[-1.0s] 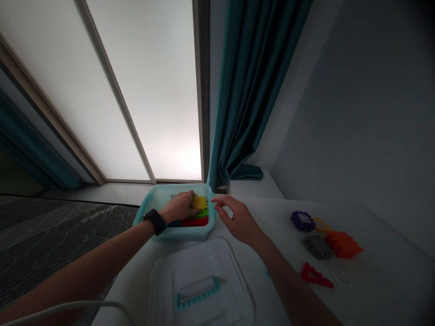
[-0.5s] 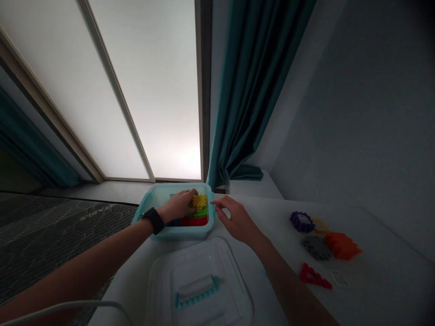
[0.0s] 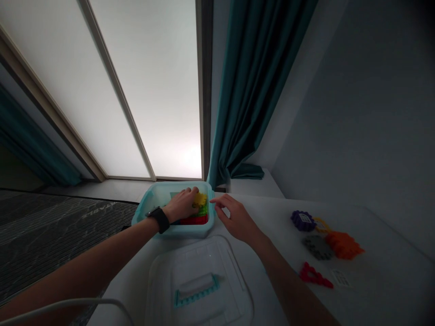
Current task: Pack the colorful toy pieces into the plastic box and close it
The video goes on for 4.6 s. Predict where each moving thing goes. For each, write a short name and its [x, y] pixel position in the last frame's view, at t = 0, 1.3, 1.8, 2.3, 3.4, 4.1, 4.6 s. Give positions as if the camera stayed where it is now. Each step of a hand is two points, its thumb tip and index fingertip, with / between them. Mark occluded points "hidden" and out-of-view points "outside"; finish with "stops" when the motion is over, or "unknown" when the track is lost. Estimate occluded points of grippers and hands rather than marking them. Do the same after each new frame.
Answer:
purple toy block with white window: [304, 221] [304, 221] [304, 221] [304, 221] [306, 221] [288, 216] [199, 196]
left hand: [197, 209]/[198, 196] [196, 205]/[198, 195] [200, 198]/[200, 191] [262, 217]/[262, 209] [302, 231]/[312, 213] [285, 230]/[293, 205] [201, 210]/[206, 184]
right hand: [217, 207]/[208, 204] [216, 207]/[208, 205] [224, 211]/[216, 208] [289, 238]/[278, 233] [370, 265]/[356, 253] [334, 251]/[322, 236] [242, 224]/[231, 213]

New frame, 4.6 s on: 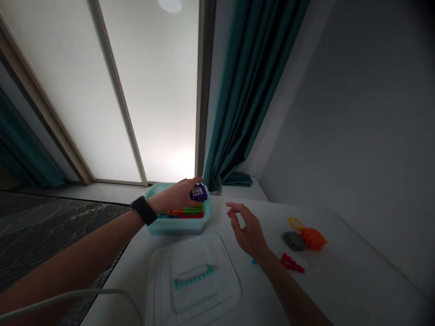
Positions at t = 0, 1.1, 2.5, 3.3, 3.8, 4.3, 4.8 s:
purple toy block with white window: [198, 193] [184, 199] [197, 210] stops
left hand: [200, 205]/[204, 184] [181, 209]/[189, 194] [189, 217]/[195, 195] [185, 202]/[190, 197] [192, 197]/[196, 194] [207, 190]/[210, 188] [268, 220]/[270, 217]
right hand: [234, 215]/[226, 207] [210, 205]/[202, 202] [212, 204]/[205, 200] [213, 202]/[206, 200] [213, 204]/[206, 200] [225, 211]/[217, 204] [283, 236]/[274, 226]

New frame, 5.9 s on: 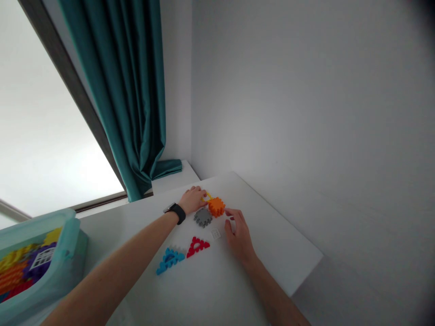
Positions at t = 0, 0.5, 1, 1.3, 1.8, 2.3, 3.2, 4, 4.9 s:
yellow toy window piece: [207, 197] [193, 198] [142, 214] [25, 231] [37, 239] [48, 237] [51, 235] stops
left hand: [207, 204]/[206, 199] [192, 206]/[191, 199] [136, 228]/[140, 215] [14, 246]/[31, 231] [22, 251]/[42, 238] [22, 247]/[48, 237] [43, 273]/[52, 236] [119, 240]/[126, 216] [221, 219]/[217, 189]
right hand: [229, 222]/[224, 211] [227, 222]/[222, 212] [169, 228]/[159, 218] [118, 247]/[104, 236] [95, 252]/[82, 241] [94, 254]/[82, 246] [90, 258]/[73, 256] [159, 243]/[151, 233] [240, 230]/[235, 217]

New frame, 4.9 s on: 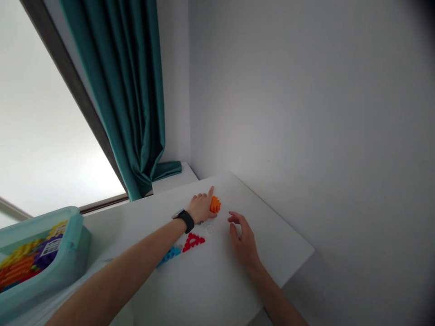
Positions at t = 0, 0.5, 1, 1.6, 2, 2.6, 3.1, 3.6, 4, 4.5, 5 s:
orange toy gear stack: [214, 205] [216, 202] [166, 208] [5, 243] [27, 244] [32, 245] stops
left hand: [216, 216]/[213, 188] [216, 213]/[214, 186] [166, 223]/[167, 186] outside/[17, 228] [17, 261]/[32, 238] [21, 266]/[34, 236] [20, 257]/[33, 234] [18, 253]/[29, 236] [13, 257]/[23, 234] outside/[11, 238] [88, 246]/[100, 229]
right hand: [234, 226]/[229, 214] [234, 224]/[230, 212] [178, 225]/[169, 208] [65, 253]/[41, 236] [70, 249]/[51, 235] [61, 255]/[41, 248] [60, 255]/[40, 248] [60, 256]/[39, 249] [59, 257]/[39, 250] [66, 252]/[48, 245] [139, 229]/[131, 226]

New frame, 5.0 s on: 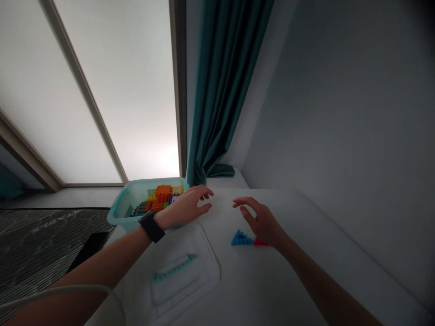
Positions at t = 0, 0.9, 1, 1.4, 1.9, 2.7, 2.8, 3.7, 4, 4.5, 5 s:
gray toy gear stack: [265, 219] [267, 220] [266, 219] [260, 218] [231, 220] [222, 218] [222, 218] [187, 210] [156, 202] [149, 198] [154, 202]
left hand: [210, 206]/[213, 199] [255, 250]/[248, 221] [257, 245]/[248, 218] [244, 233]/[243, 214] [231, 216]/[230, 214] [216, 224]/[218, 218] [216, 224]/[217, 221] [186, 222]/[191, 197] [163, 214]/[169, 188] [154, 210]/[157, 195] [159, 213]/[163, 200]
right hand: [242, 208]/[233, 204] [266, 229]/[273, 210] [265, 227]/[269, 209] [262, 226]/[256, 213] [239, 228]/[226, 212] [225, 224]/[220, 218] [225, 224]/[220, 219] [193, 211]/[190, 197] [164, 201]/[162, 188] [175, 190]/[173, 175] [181, 191]/[174, 186]

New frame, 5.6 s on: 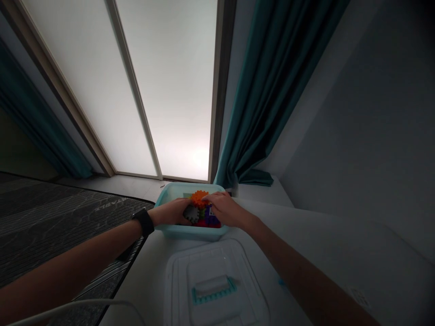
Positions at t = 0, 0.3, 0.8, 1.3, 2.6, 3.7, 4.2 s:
teal plastic box: [192, 211] [192, 211] [192, 211] [192, 211] [194, 203] [193, 203] [200, 202]
left hand: [190, 226]/[196, 210] [189, 225]/[195, 208] [184, 203]/[187, 201] [189, 195]/[187, 202] [168, 202]/[167, 189] [171, 188]/[169, 182] [177, 197]/[176, 186]
right hand: [213, 206]/[201, 203] [214, 208]/[200, 206] [211, 205]/[198, 207] [214, 206]/[202, 206] [219, 196]/[212, 187] [211, 196]/[209, 193] [216, 202]/[217, 200]

